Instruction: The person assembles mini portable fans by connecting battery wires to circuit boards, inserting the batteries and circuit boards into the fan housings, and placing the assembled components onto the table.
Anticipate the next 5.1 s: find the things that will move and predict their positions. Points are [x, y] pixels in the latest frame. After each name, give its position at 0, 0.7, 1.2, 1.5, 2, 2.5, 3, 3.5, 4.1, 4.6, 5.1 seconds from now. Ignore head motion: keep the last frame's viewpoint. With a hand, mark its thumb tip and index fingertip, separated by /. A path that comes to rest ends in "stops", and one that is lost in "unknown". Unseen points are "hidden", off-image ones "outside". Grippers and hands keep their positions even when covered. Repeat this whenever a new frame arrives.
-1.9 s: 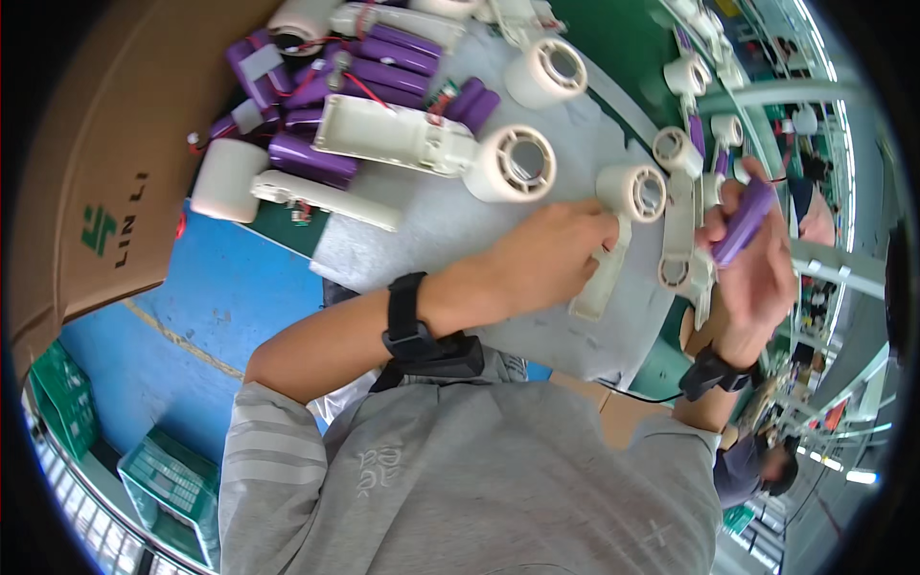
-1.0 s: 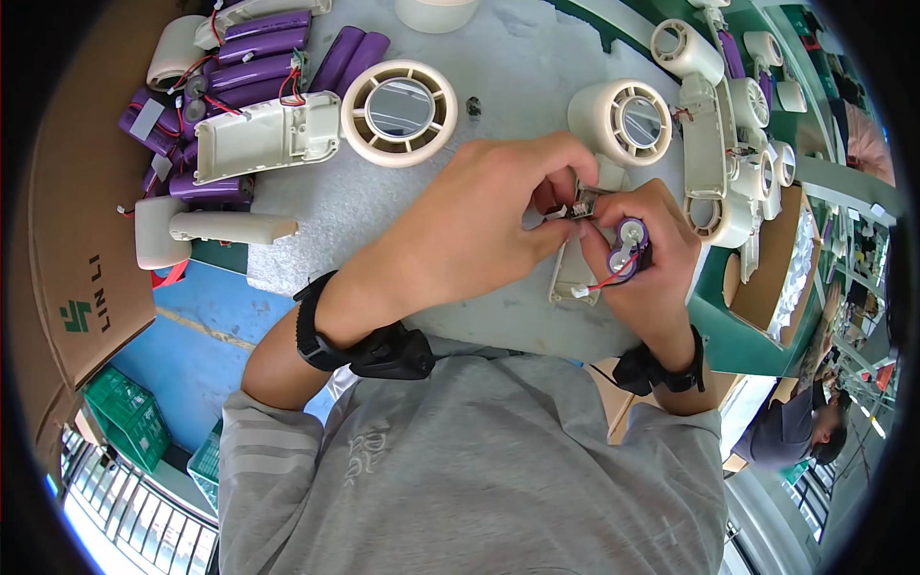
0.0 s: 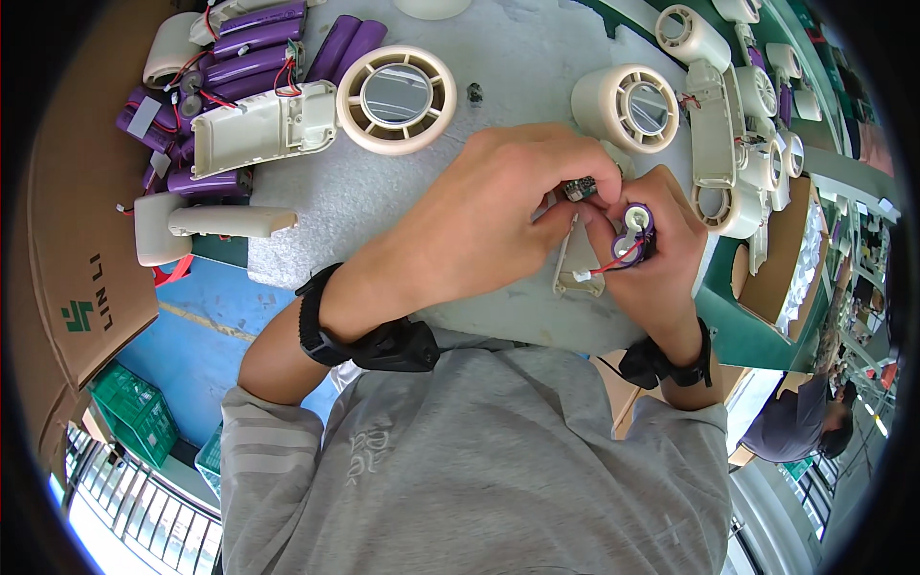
small green circuit board: [579, 188] hidden hidden hidden hidden [577, 178] [582, 179] [588, 175] [599, 185] [611, 186] [612, 191]
left hand: [567, 212]/[603, 192] [589, 217]/[582, 196] [593, 203]/[576, 201] [595, 194]/[570, 201] [594, 200]/[578, 193] [567, 217]/[599, 173] [577, 206]/[602, 164] [569, 206]/[603, 158] [557, 206]/[613, 162] [561, 200]/[597, 172] [563, 203]/[597, 182]
right hand: [587, 210]/[607, 193] [620, 211]/[621, 196] [617, 208]/[620, 197] [608, 210]/[611, 191] [603, 206]/[607, 189] [605, 221]/[604, 205] [611, 215]/[609, 203] [604, 216]/[604, 207] [605, 209]/[627, 169] [598, 209]/[627, 172] [595, 211]/[611, 161]

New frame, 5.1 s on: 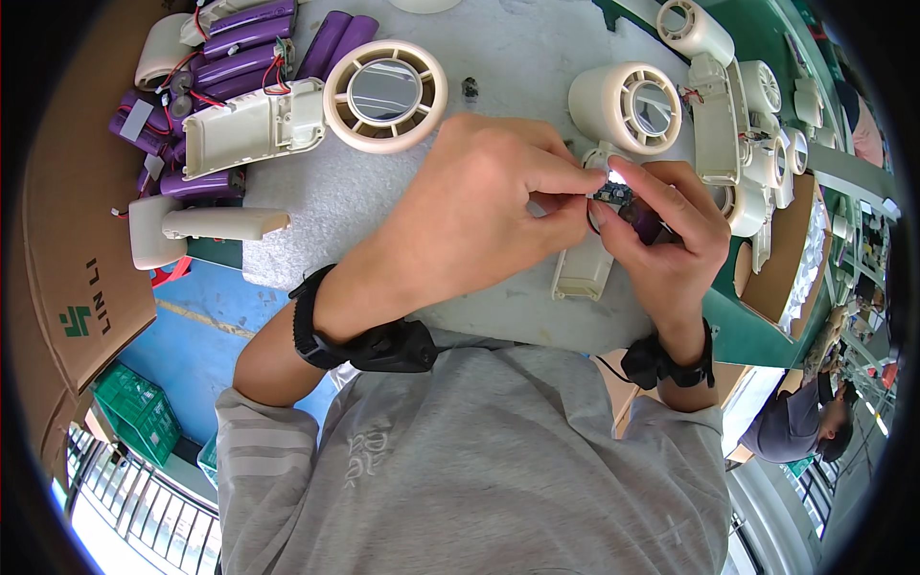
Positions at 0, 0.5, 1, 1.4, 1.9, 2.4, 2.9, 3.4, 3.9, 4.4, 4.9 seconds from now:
purple battery pack: [643, 223] [640, 227] [651, 230] [652, 224] [655, 223] [645, 225] [643, 233] [634, 228] [634, 231] [640, 244] [640, 244]
white fan housing: [608, 161] [608, 161] [607, 164] [606, 166] [605, 162] [606, 176] [601, 178] [600, 175] [598, 175] [601, 176] [592, 174]
small green circuit board: [612, 188] [605, 181] [607, 187] [605, 187] [601, 183] [594, 192] [586, 200] [589, 197] [584, 194] [589, 196] [591, 204]
left hand: [562, 201]/[597, 179] [569, 206]/[603, 168] [576, 213]/[612, 159] [574, 213]/[610, 160] [578, 210]/[610, 159] [563, 206]/[613, 192] [561, 217]/[607, 195] [563, 216]/[604, 195] [556, 210]/[596, 188] [562, 209]/[600, 187] [568, 212]/[608, 196]
right hand: [595, 209]/[611, 158] [594, 203]/[614, 161] [617, 201]/[626, 169] [609, 200]/[623, 172] [614, 200]/[625, 173] [599, 211]/[617, 181] [631, 254]/[648, 231] [641, 255]/[650, 251] [647, 251]/[653, 251] [676, 261]/[683, 246] [837, 155]/[832, 135]

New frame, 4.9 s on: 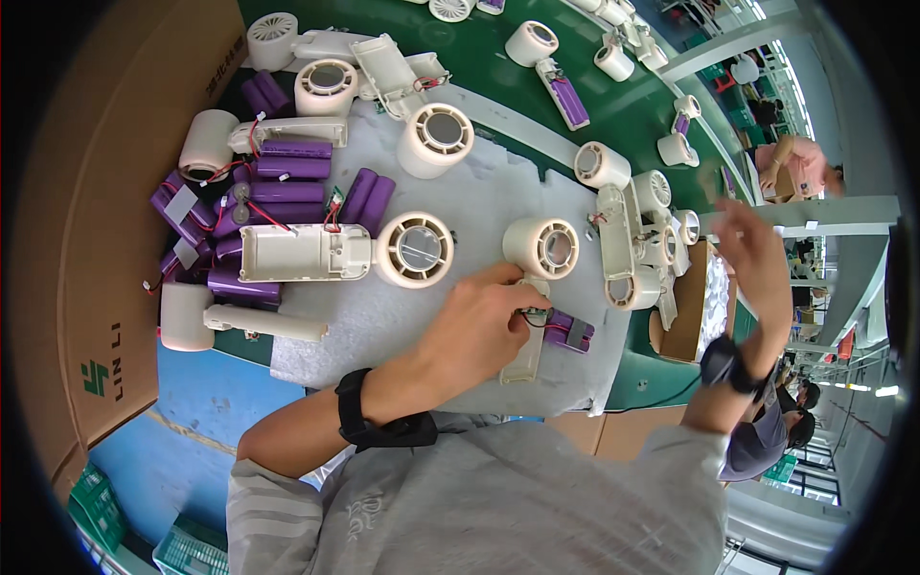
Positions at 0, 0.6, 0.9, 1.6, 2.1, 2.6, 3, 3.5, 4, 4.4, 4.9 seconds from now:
purple battery pack: [569, 332] [569, 332] [569, 332] [569, 332] [569, 332] [569, 332] [569, 332] [569, 332] [571, 324] [564, 365] [564, 376]
white fan housing: [533, 290] [550, 287] [551, 283] [554, 279] [548, 278] [549, 276] [550, 275] [545, 280] [540, 280] [529, 274] [530, 277]
small green circuit board: [533, 310] hidden hidden hidden [547, 309] [544, 301] [546, 301] [543, 303] [536, 298] [528, 294] [537, 292]
white fan housing: hidden [632, 76] outside [433, 0] [573, 15] [385, 88] [349, 81] [327, 117] hidden hidden hidden
white fan housing: [434, 4] [434, 4] [434, 4] [471, 13] outside [279, 103] [316, 146] [289, 192] stops
left hand: [517, 319]/[545, 303] [530, 334]/[557, 317] [532, 334]/[557, 318] [533, 318]/[558, 307] [527, 313]/[555, 302] [525, 308]/[552, 294] [526, 306]/[555, 291] [524, 310]/[550, 296] [519, 306]/[549, 290] [510, 302]/[542, 283] [519, 314]/[541, 285]
right hand: [720, 220]/[717, 204] [612, 43]/[619, 53] outside [458, 18]/outside outside outside [284, 87]/[329, 58] [448, 130]/[456, 37] [562, 341]/[562, 284] [575, 388]/[543, 292] [556, 413]/[550, 339]

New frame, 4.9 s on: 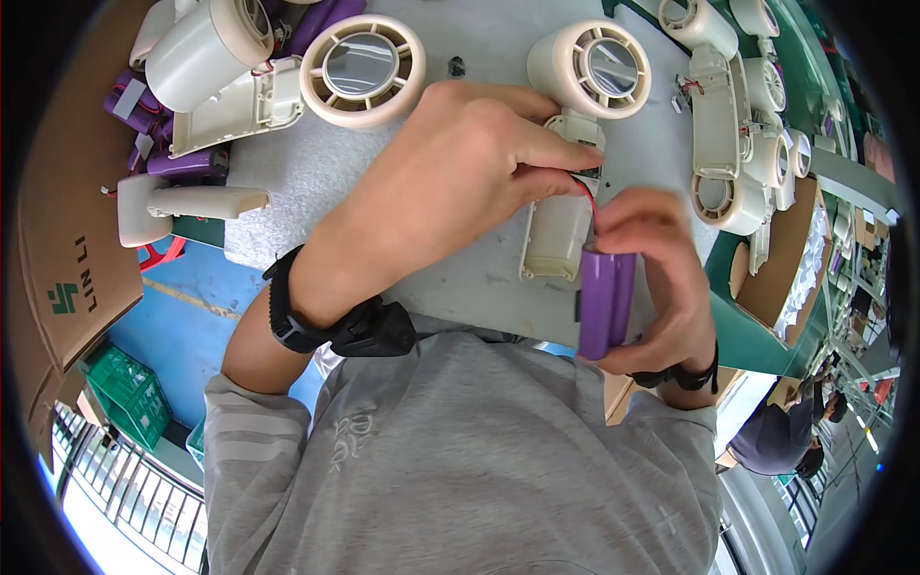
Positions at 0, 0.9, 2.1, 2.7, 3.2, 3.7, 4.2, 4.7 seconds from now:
purple battery pack: [607, 302] [559, 254] [564, 237] [564, 226] [563, 219] [564, 224] [554, 228] [556, 232]
small green circuit board: [586, 162] [590, 182] hidden [578, 165] [577, 163] [577, 170] [555, 175] hidden
left hand: [557, 191]/[594, 153] [560, 183]/[583, 158] [561, 198]/[587, 159] [557, 217]/[602, 156] [549, 218]/[602, 155] [550, 214]/[590, 155] [550, 224]/[581, 163] [548, 224]/[591, 158]
right hand: [586, 347]/[595, 238] [549, 289]/[574, 222] [554, 274]/[602, 235] [571, 270]/[602, 218] [563, 269]/[599, 203] [564, 291]/[590, 217] [559, 264]/[583, 180] [546, 284]/[568, 194]

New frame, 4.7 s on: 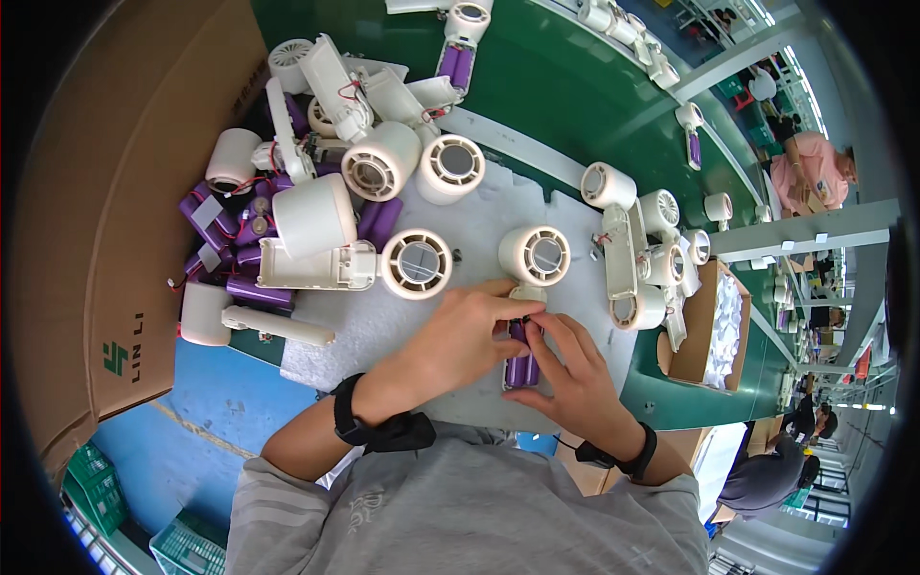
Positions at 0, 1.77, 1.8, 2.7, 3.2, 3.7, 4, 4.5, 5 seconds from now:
purple battery pack: [522, 355] [593, 126] stops
white fan housing: [529, 296] [450, 77] stops
white fan housing: hidden [580, 178] [572, 206] [565, 274] [565, 274] [556, 292] [545, 298] [536, 302] [537, 302]
purple battery pack: [207, 216] [207, 216] [207, 216] [207, 219] [219, 209] [714, 228] [641, 323] [561, 352] [550, 359]
small green circuit board: hidden [555, 237] [555, 237] hidden hidden hidden [533, 317] [514, 318] [509, 334]
left hand: [516, 352]/[540, 304] [560, 321]/[546, 261] [559, 319]/[543, 259] [547, 317]/[554, 292] [541, 314]/[548, 295] [543, 332]/[547, 308] [526, 336]/[532, 311] [498, 336]/[524, 315] [488, 336]/[517, 329]
right hand: [517, 394]/[527, 330] [629, 270]/[632, 258] [619, 294]/[620, 283] [215, 220]/[221, 171] [207, 204]/[237, 170] [681, 227]/[661, 106] [586, 329]/[604, 315] [523, 340]/[536, 334] [519, 345]/[529, 338]

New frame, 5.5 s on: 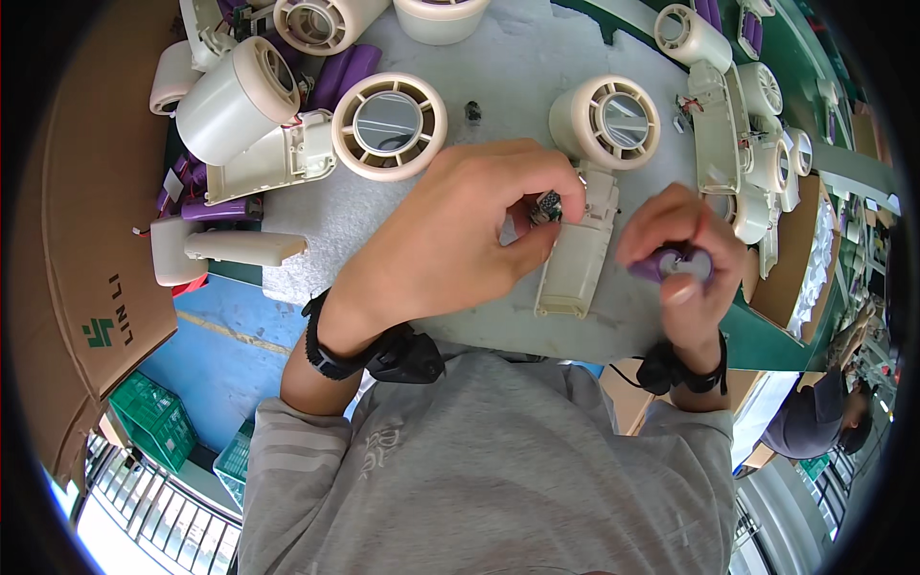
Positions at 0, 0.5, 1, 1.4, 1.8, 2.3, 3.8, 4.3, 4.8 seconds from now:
purple battery pack: [673, 264] [656, 282] [670, 260] [655, 251] [660, 260] [655, 252] [645, 263] [639, 258] [640, 256]
small green circuit board: [546, 207] [555, 209] [553, 211] [551, 212] [560, 211] [571, 210] [598, 214] [608, 211] [607, 211]
left hand: [540, 233]/[565, 213] [574, 244]/[573, 215] [583, 229]/[561, 221] [568, 233]/[562, 221] [549, 246]/[576, 208] [555, 240]/[585, 193] [550, 226]/[613, 193] [558, 221]/[590, 199] [554, 224]/[592, 201]
right hand: [617, 271]/[636, 246] [605, 270]/[603, 264] [617, 232]/[617, 222] [600, 227]/[603, 211] [601, 240]/[603, 227] [598, 231]/[608, 230] [600, 235]/[609, 208] [594, 230]/[613, 193] [594, 224]/[613, 185]

